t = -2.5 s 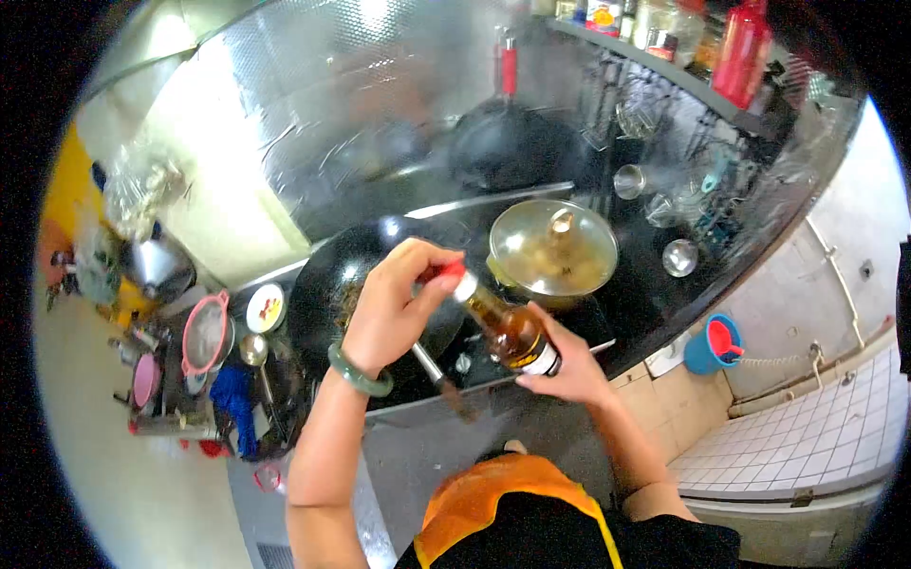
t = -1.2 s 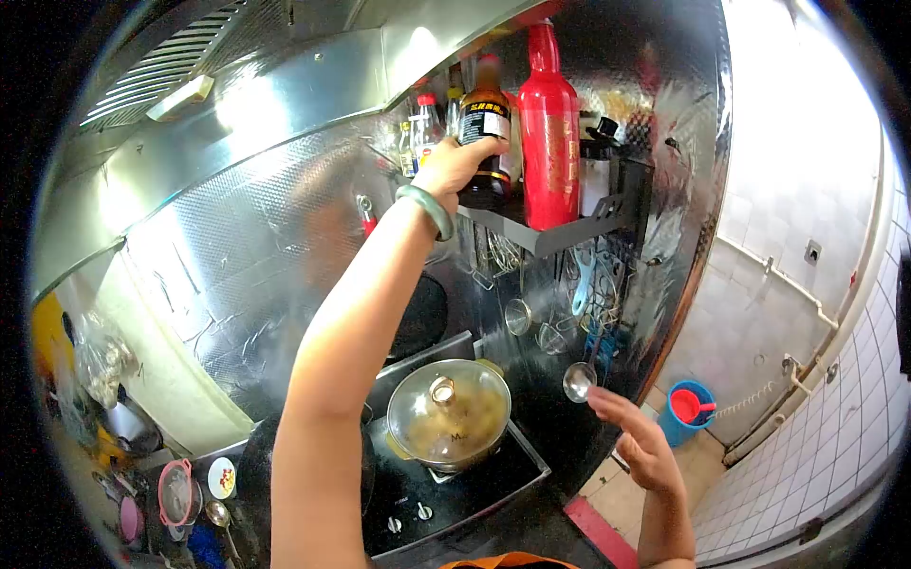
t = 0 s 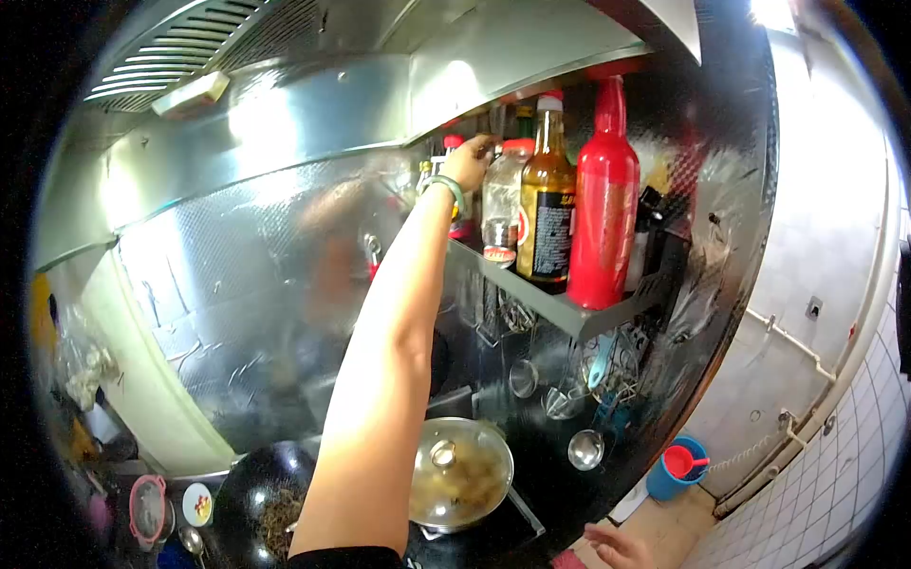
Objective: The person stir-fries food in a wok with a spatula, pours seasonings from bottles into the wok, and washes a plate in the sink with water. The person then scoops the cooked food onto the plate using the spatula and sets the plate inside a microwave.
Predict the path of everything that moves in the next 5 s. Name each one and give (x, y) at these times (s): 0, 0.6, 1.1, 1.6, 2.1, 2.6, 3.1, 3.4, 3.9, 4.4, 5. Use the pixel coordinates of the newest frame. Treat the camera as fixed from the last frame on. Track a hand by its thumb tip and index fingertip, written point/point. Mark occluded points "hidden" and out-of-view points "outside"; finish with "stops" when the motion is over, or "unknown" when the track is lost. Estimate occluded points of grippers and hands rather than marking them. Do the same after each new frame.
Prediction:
slim yellow oil bottle with gold flip cap: hidden (468, 172) (436, 191) (412, 393) outside outside outside (278, 549) (272, 519) (255, 513) (260, 496)
left hand: (491, 155)/(496, 141) (462, 156)/(455, 146) (406, 145)/(390, 133) (388, 310)/(379, 294) (279, 564)/(280, 534) outside outside outside unknown
right hand: (598, 554)/(594, 535) (573, 568)/(568, 551) outside/(540, 557) (452, 476)/(478, 414) outside outside outside outside/(296, 554) (279, 537)/(293, 519) (259, 531)/(274, 513) (258, 512)/(275, 492)

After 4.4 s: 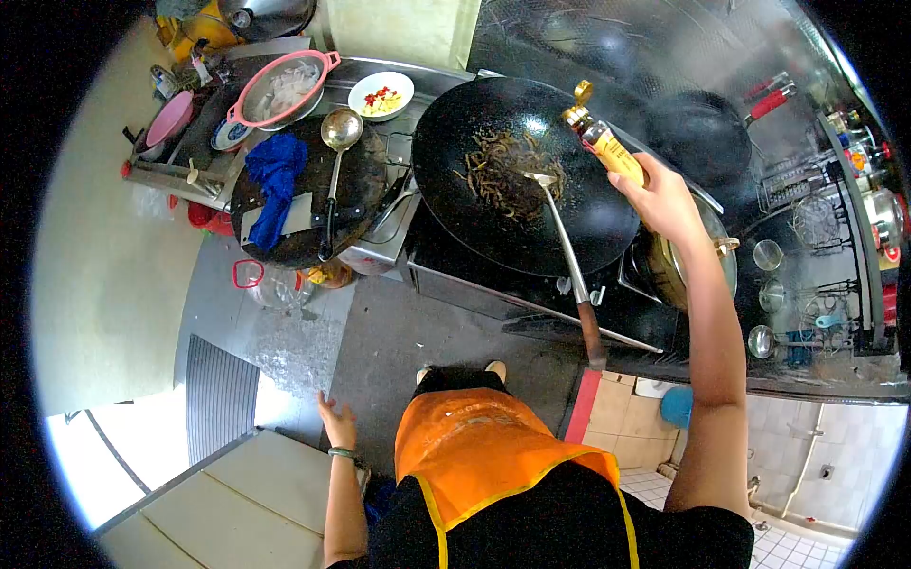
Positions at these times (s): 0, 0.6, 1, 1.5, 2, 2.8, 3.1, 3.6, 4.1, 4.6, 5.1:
slim yellow oil bottle with gold flip cap: (611, 152) (626, 141) (642, 154) (707, 314) (812, 347) hidden (878, 175) (883, 189) (875, 190) (874, 180) (873, 187)
left hand: (347, 408)/(321, 392) (353, 399)/(329, 381) (356, 270)/(349, 237) (752, 240)/(724, 166) (831, 316)/(850, 285) (876, 189)/(869, 172) (875, 181)/(868, 165) (871, 196)/(869, 184) (866, 199)/(863, 165) (858, 199)/(854, 171) (804, 112)/(816, 79)
right hand: (613, 176)/(629, 170) (623, 156)/(635, 150) (642, 161)/(632, 155) (676, 311)/(633, 285) (797, 341)/(768, 301) (768, 359)/(754, 344) (700, 405)/(680, 392) (690, 393)/(676, 381) (680, 379)/(669, 370) (681, 373)/(669, 367) (649, 316)/(644, 295)

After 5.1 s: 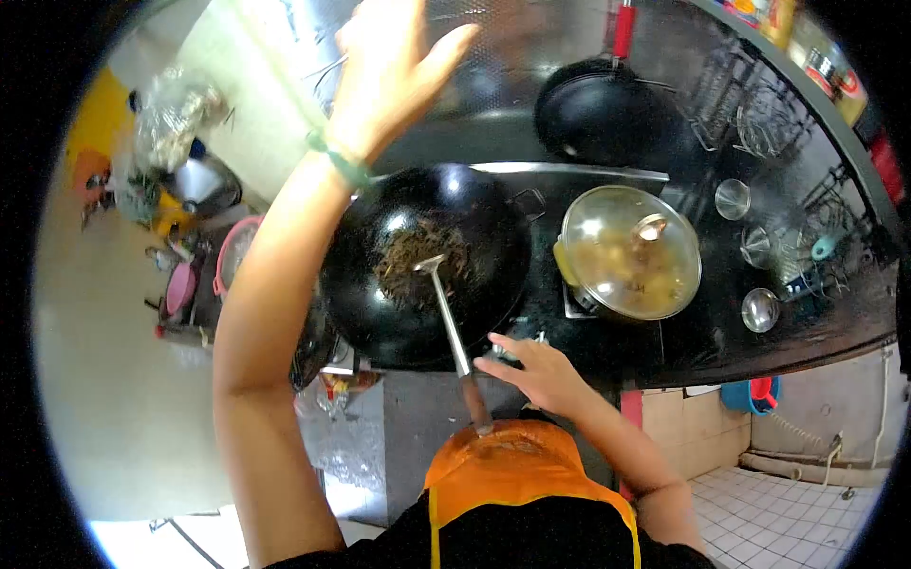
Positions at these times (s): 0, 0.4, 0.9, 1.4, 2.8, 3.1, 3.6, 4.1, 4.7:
metal spatula with wooden handle: (451, 333) (468, 244) (443, 253) (486, 240) (478, 292) (484, 280) (404, 225) (423, 208) (432, 243)
left hand: (478, 34)/outside (280, 425)/(265, 412) (377, 499)/(372, 494) (385, 505)/(383, 503) (388, 481)/(387, 481) (398, 492)/(396, 490) (395, 485)/(394, 487) (395, 499)/(395, 499) (408, 483)/(406, 482)
right hand: (518, 375)/(484, 363) (468, 234)/(486, 235) (469, 248)/(471, 244) (509, 198)/(514, 205) (524, 286)/(523, 287) (536, 267)/(534, 268) (397, 204)/(403, 205) (450, 186)/(447, 182) (469, 208)/(468, 217)

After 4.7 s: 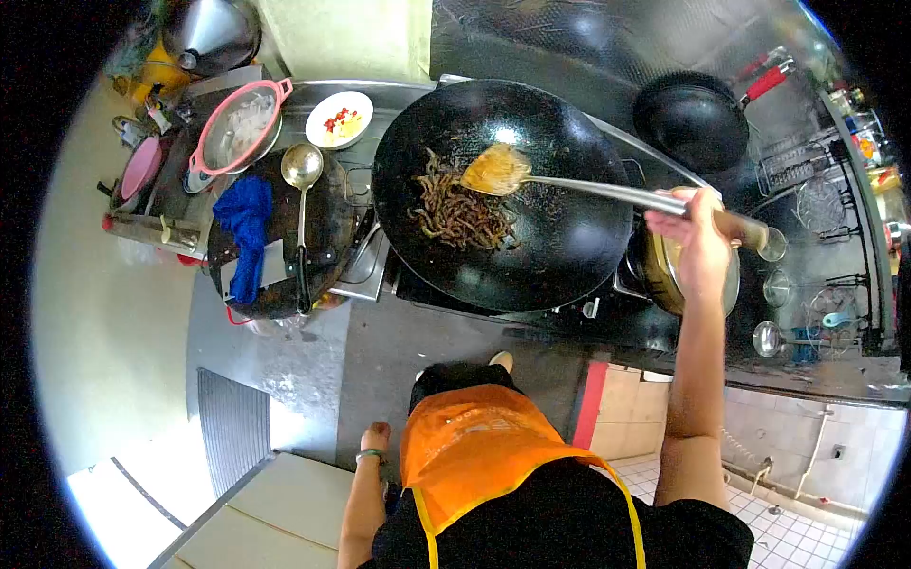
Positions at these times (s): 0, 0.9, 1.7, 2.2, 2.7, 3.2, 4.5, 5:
metal spatula with wooden handle: (605, 191) (614, 285) (601, 163) (603, 232) (615, 252) (670, 262) (598, 197) (625, 249)
right hand: (696, 190)/(676, 192) (671, 359)/(662, 366) (731, 134)/(721, 166) (672, 283)/(664, 294) (670, 321)/(664, 328) (776, 273)/(770, 288) (684, 235)/(679, 251) (700, 329)/(688, 332)

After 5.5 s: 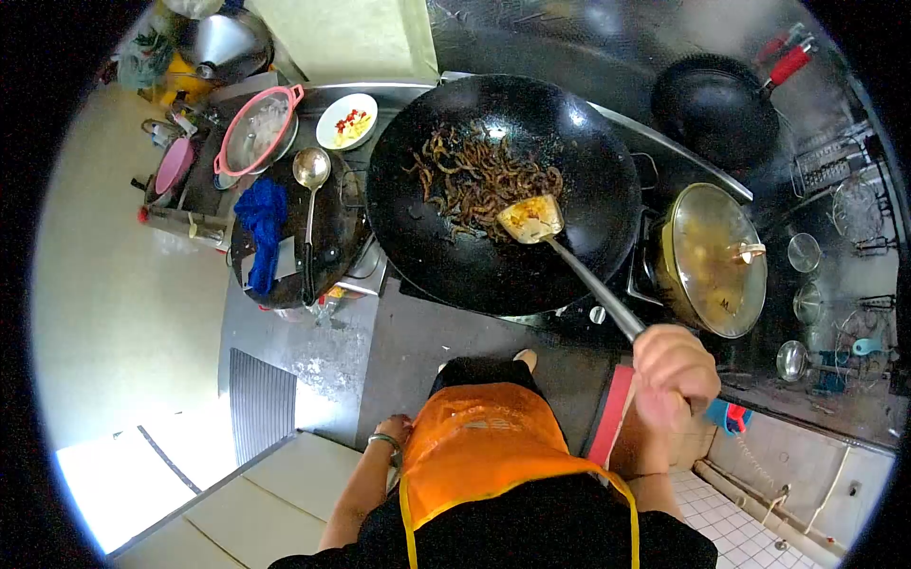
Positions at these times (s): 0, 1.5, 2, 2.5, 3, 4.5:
metal spatula with wooden handle: (592, 284) (535, 142) (505, 247) (533, 265) (597, 263) (556, 174)
left hand: (411, 427)/(409, 424) (415, 429)/(412, 428) (402, 428)/(402, 427) (401, 409)/(402, 409) (399, 413)/(400, 409) (403, 417)/(400, 415)
right hand: (657, 386)/(658, 385) (629, 177)/(607, 139) (571, 310)/(562, 274) (583, 332)/(579, 298) (693, 312)/(674, 278) (649, 205)/(651, 229)

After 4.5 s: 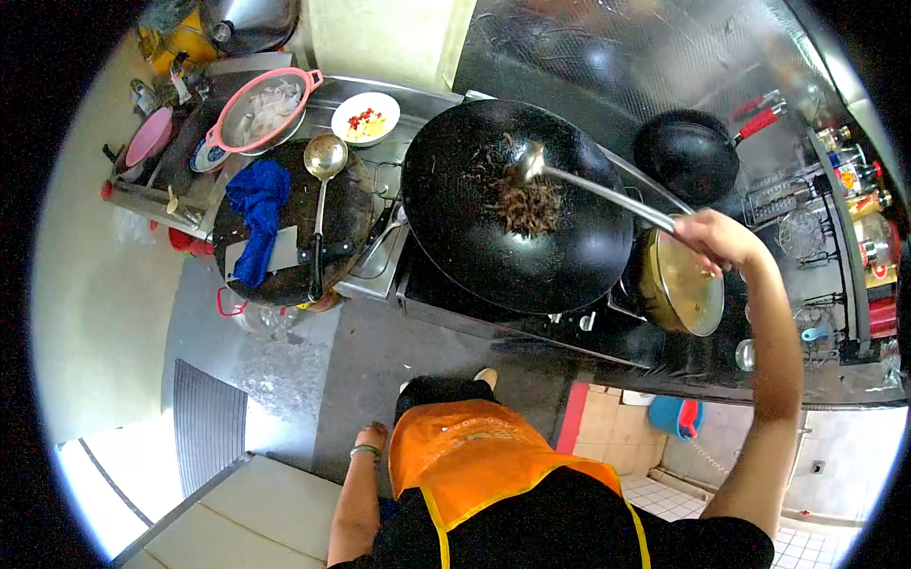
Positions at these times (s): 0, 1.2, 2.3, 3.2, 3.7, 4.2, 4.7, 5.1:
metal spatula with wooden handle: (605, 195) (576, 242) (594, 257) (600, 286) (540, 220) (647, 258) (647, 219) (608, 166)
right hand: (677, 224)/(671, 241) (611, 300)/(604, 264) (641, 319)/(631, 286) (681, 310)/(677, 306) (612, 251)/(611, 256) (729, 291)/(712, 278) (713, 239)/(697, 221) (689, 188)/(661, 165)

